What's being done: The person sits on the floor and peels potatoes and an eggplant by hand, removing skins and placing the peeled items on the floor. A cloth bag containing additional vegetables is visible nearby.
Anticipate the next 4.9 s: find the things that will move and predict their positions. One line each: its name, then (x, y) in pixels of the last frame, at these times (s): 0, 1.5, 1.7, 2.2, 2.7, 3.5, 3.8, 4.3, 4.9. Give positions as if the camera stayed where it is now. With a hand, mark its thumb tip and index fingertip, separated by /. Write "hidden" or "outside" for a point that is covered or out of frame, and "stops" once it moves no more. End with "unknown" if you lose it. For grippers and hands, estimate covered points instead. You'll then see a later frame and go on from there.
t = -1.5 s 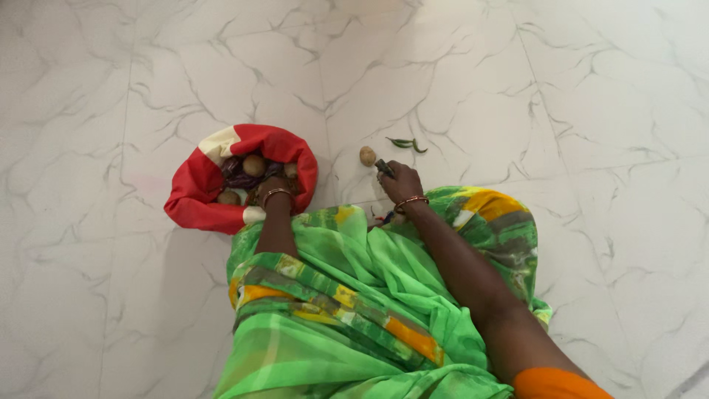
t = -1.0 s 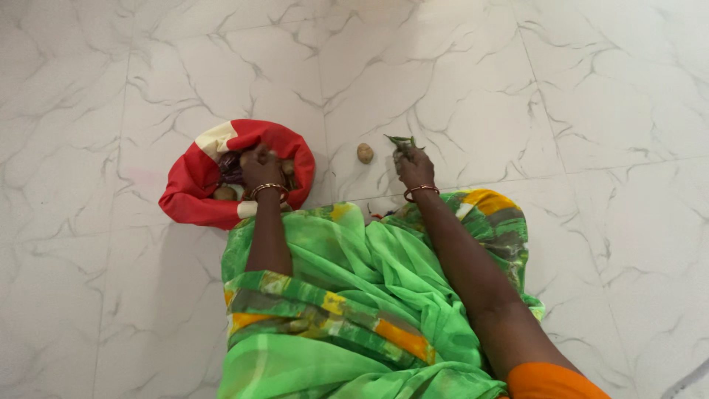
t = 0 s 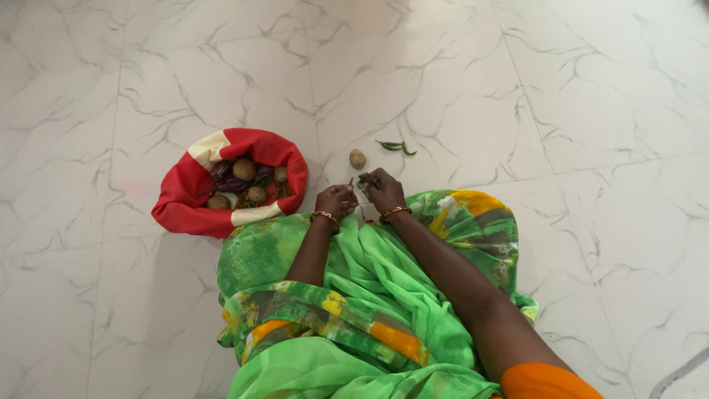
small dark green scrub cloth: (368, 181) (359, 188) (360, 188) (369, 179) (353, 192) (352, 191) (348, 187) (350, 191) (367, 173)
left hand: (350, 187)/(349, 189) (348, 185)/(346, 188) (350, 188)/(348, 188) (346, 186)/(343, 189) (346, 187)/(343, 191) (347, 190)/(345, 190) (345, 188)/(342, 189) (341, 182)/(341, 183) (335, 176)/(335, 184)
right hand: (368, 184)/(366, 178) (356, 197)/(354, 190) (356, 196)/(354, 189) (361, 184)/(361, 175) (351, 195)/(349, 192) (353, 191)/(355, 189) (350, 196)/(348, 182) (355, 196)/(354, 195) (368, 180)/(369, 175)

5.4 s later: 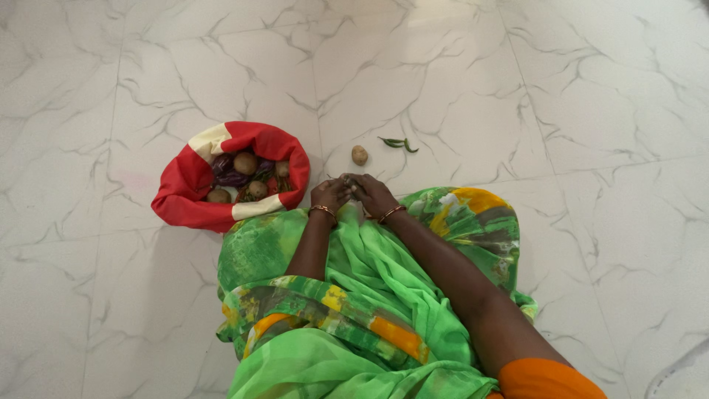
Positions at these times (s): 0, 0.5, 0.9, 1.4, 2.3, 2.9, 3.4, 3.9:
small dark green scrub cloth: (350, 182) (352, 184) (346, 181) (350, 187) (356, 190) (349, 186) (364, 178) (351, 186)
right hand: (353, 188)/(347, 175) (358, 189)/(357, 183) (350, 183)/(344, 172) (354, 188)/(352, 184) (362, 187)/(357, 183) (351, 190)/(348, 179) (365, 179)/(363, 172) (354, 188)/(349, 176)

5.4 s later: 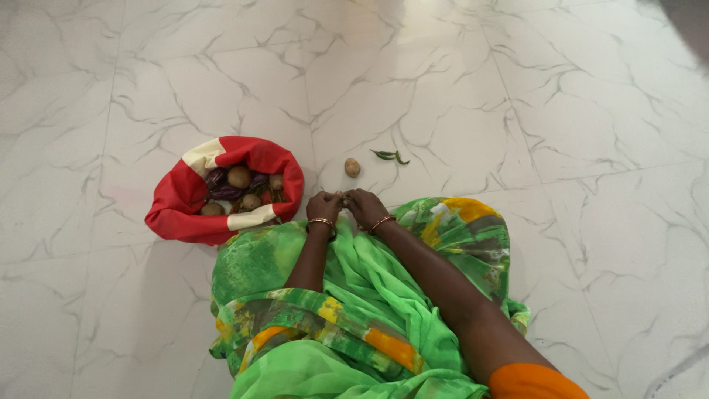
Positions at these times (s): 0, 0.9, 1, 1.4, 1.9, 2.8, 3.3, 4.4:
small dark green scrub cloth: (345, 199) (344, 199) (343, 199) (346, 201) (352, 188) (345, 202) (353, 197) (423, 163)
dark red chili pepper: hidden hidden hidden (338, 195) (348, 197) (346, 196) (345, 195) (412, 162)
left hand: (340, 192)/(336, 200) (342, 193)/(340, 199) (341, 192)/(339, 199) (331, 188)/(331, 195) (338, 196)/(338, 195) (338, 193)/(339, 193) (337, 188)/(337, 194) (356, 208)/(353, 213)
right hand: (345, 201)/(345, 196) (347, 200)/(344, 191) (345, 202)/(343, 193) (346, 202)/(347, 198) (353, 191)/(352, 184) (346, 208)/(338, 183) (346, 200)/(349, 195) (413, 163)/(423, 170)

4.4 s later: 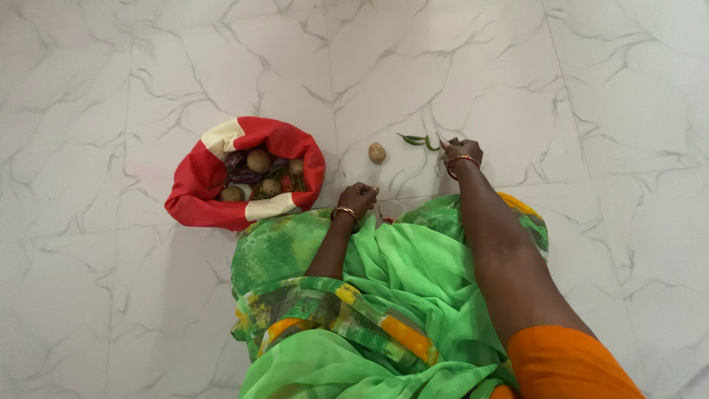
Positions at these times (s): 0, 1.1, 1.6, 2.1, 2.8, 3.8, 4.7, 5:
small dark green scrub cloth: (454, 143) (402, 168) (400, 166) (383, 157) (361, 179) (364, 176) (362, 174) (360, 170)
small brown potato: (270, 187) hidden hidden (346, 168) (362, 191) (363, 187) (362, 184) (359, 180)
left hand: (377, 189)/(374, 193) (288, 181)/(278, 187) (289, 181)/(276, 188) (348, 170)/(342, 160) (361, 182)/(365, 185) (360, 179)/(364, 182) (356, 177)/(360, 181) (352, 176)/(359, 181)
right hand: (442, 142)/(453, 151) (395, 171)/(400, 172) (391, 169)/(395, 171) (388, 164)/(389, 156) (371, 183)/(364, 175) (371, 182)/(368, 175) (370, 182)/(362, 173) (373, 175)/(368, 166)

